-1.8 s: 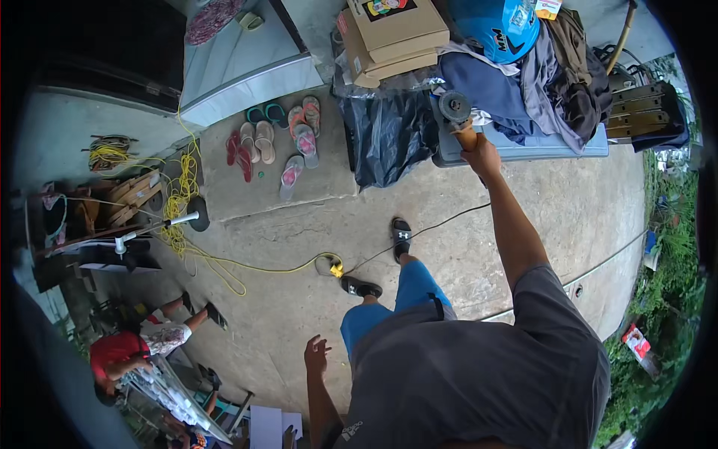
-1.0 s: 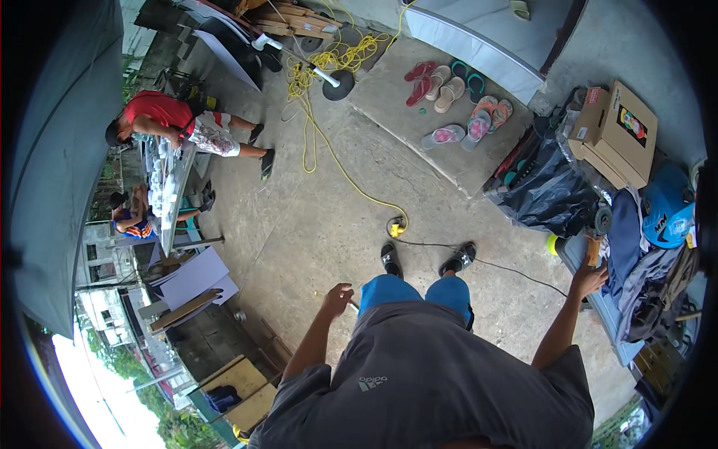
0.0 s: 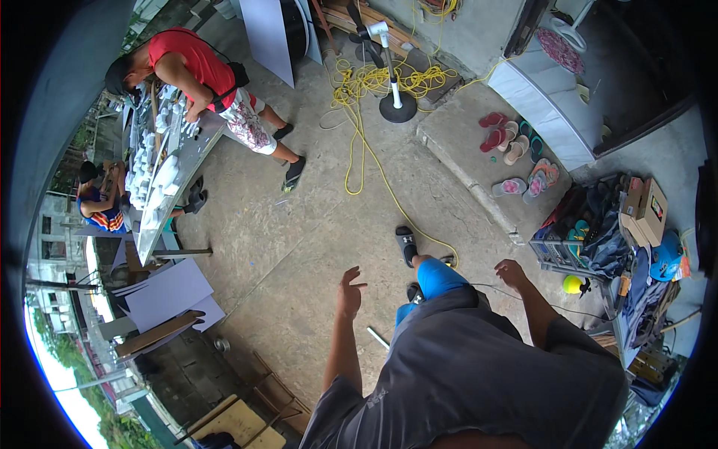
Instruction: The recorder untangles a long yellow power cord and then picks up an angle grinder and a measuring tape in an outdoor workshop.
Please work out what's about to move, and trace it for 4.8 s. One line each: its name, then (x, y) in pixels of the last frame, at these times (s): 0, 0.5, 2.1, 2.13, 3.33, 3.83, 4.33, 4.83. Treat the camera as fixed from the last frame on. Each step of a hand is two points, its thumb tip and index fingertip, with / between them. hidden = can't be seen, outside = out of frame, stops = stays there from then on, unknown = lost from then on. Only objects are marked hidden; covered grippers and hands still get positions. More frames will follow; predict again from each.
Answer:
long yellow extension cord: (370, 84) (370, 84) (370, 84) (370, 84) (361, 88) (358, 97) (362, 102) (361, 101)
left hand: (354, 292)/(357, 268) (304, 291)/(295, 274) (314, 106)/(315, 100) (313, 105)/(315, 99) (330, 118)/(332, 119) (332, 104)/(336, 107) stops
right hand: (497, 273)/(494, 271) (428, 197)/(428, 197) (348, 129)/(351, 123) (348, 129)/(352, 123) (341, 97)/(345, 102) (321, 113)/(321, 115) (341, 109)/(348, 103) (346, 105)/(349, 101)

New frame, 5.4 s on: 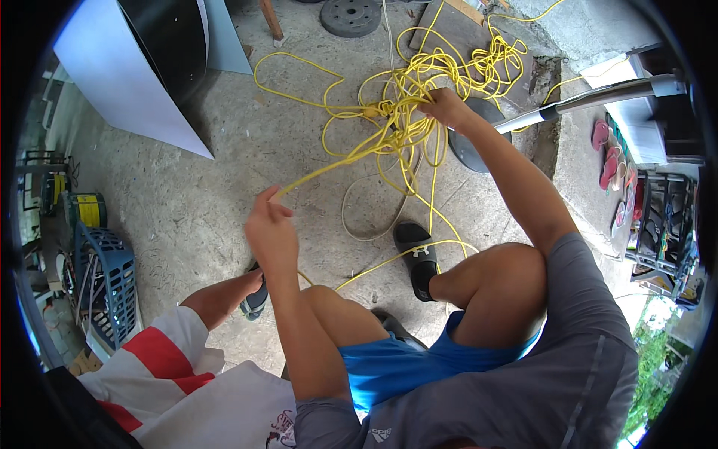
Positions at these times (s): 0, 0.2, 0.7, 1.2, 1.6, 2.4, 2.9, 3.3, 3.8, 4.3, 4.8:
long yellow extension cord: (402, 110) (396, 112) (373, 151) (372, 141) (372, 139) (398, 113) (373, 129) (371, 137) (363, 143) (362, 140) (357, 131)
left hand: (275, 203)/(279, 192) (216, 219)/(220, 201) (278, 233)/(284, 224) (277, 219)/(290, 200) (273, 226)/(290, 197) (312, 308)/(335, 303) (295, 256)/(298, 244) (309, 257)/(315, 248) (311, 259)/(314, 251) (332, 273)/(336, 258) (302, 261)/(300, 245)
right hand: (416, 108)/(421, 109) (398, 115)/(397, 117) (395, 175)/(378, 175) (385, 193)/(371, 174) (361, 197)/(357, 192) (399, 99)/(391, 104) (379, 163)/(374, 148) (409, 158)/(407, 159) (387, 150)/(379, 150) (332, 125)/(329, 118) (297, 68)/(305, 69)

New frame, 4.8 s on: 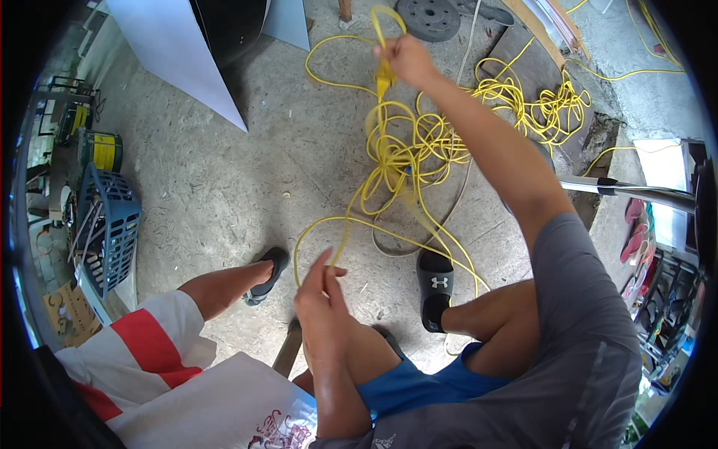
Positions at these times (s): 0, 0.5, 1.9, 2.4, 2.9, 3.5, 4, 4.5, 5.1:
long yellow extension cord: (409, 146) (430, 145) (408, 157) (427, 180) (430, 168) (430, 198) (421, 152) (413, 146) (408, 148)
left hand: (325, 280)/(325, 261) (306, 261)/(302, 241) (311, 250)/(312, 234) (390, 218)/(380, 200) (294, 174)/(320, 174) (357, 191)/(363, 185) (339, 214)/(343, 210) (348, 254)/(337, 234) (367, 267)/(357, 237)
right hand: (360, 58)/(368, 61) (389, 45)/(383, 45) (421, 192)/(420, 198) (371, 66)/(346, 82) (419, 288)/(407, 276) (336, 29)/(293, 39) (383, 174)/(368, 172) (369, 147)/(357, 133) (355, 155)/(345, 152)

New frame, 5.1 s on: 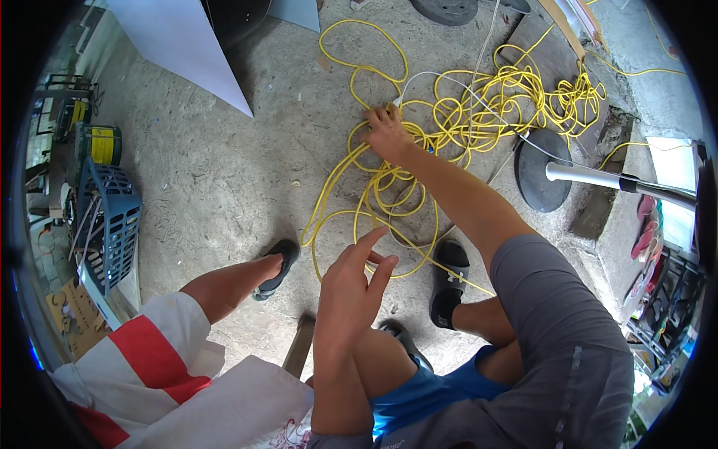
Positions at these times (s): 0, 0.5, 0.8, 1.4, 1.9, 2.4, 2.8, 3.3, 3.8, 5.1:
long yellow extension cord: (432, 135) (418, 141) (426, 140) (422, 141) (426, 133) (413, 147) (430, 131) (439, 133) (425, 140) (471, 115)
left hand: (392, 262)/(380, 229) (389, 264)/(380, 231) (398, 258)/(390, 227) (386, 255)/(378, 226) (392, 264)/(383, 235) (358, 255)/(349, 229) (316, 239)/(320, 218) (303, 232)/(310, 211) (326, 240)/(338, 223) (391, 381)/(427, 377)
right hand: (373, 140)/(362, 137) (407, 81)/(409, 75) (435, 76)/(438, 79) (391, 95)/(393, 87) (376, 127)/(373, 114) outside (393, 161)/(374, 148) (388, 157)/(384, 154) (399, 46)/(397, 27) (460, 85)/(460, 89)

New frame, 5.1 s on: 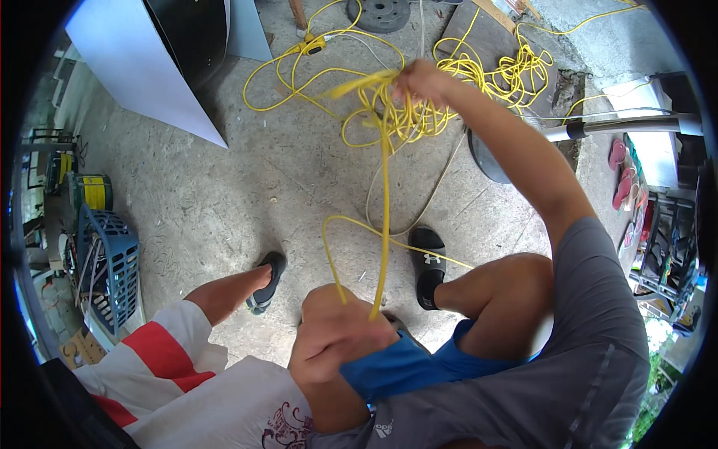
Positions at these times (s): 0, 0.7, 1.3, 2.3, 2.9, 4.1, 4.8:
long yellow extension cord: (398, 107) (397, 116) (389, 145) (403, 123) (382, 42) (438, 84) (423, 76)
left hand: (364, 340)/(391, 328) (406, 332)/(436, 316) (336, 196)/(336, 187) (311, 282)/(305, 225) (219, 424)/(288, 433) (437, 271)/(446, 267) (282, 244)/(292, 218)
right hand: (399, 84)/(401, 88) (390, 155)/(393, 171) (359, 285)/(361, 285) (398, 127)/(409, 102) (370, 6)/outside (399, 161)/(393, 118) (391, 46)/(399, 51)

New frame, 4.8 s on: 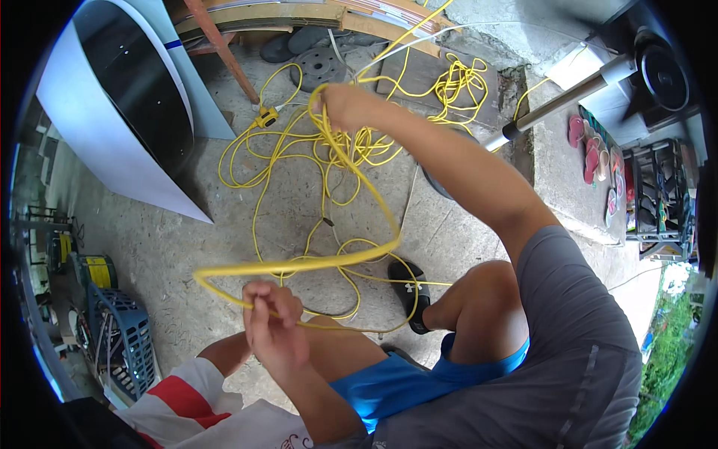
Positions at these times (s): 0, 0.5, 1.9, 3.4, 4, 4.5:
long yellow extension cord: (342, 140) (360, 143) (361, 145) (356, 149) (388, 148) (388, 148)
white fan cord with plug: (460, 28) (460, 28) (529, 196) (435, 176) (465, 248) (544, 222)
left hand: (257, 301)/(261, 281) (345, 243)/(340, 226) (451, 197)/(444, 195) (313, 194)/(320, 196) (417, 262)/(422, 239) (392, 233)/(399, 224)
right hand: (319, 115)/(329, 116) (387, 136)/(384, 118) (640, 171)/(604, 176) (405, 196)/(407, 196) (461, 276)/(445, 265) (603, 242)/(598, 243)

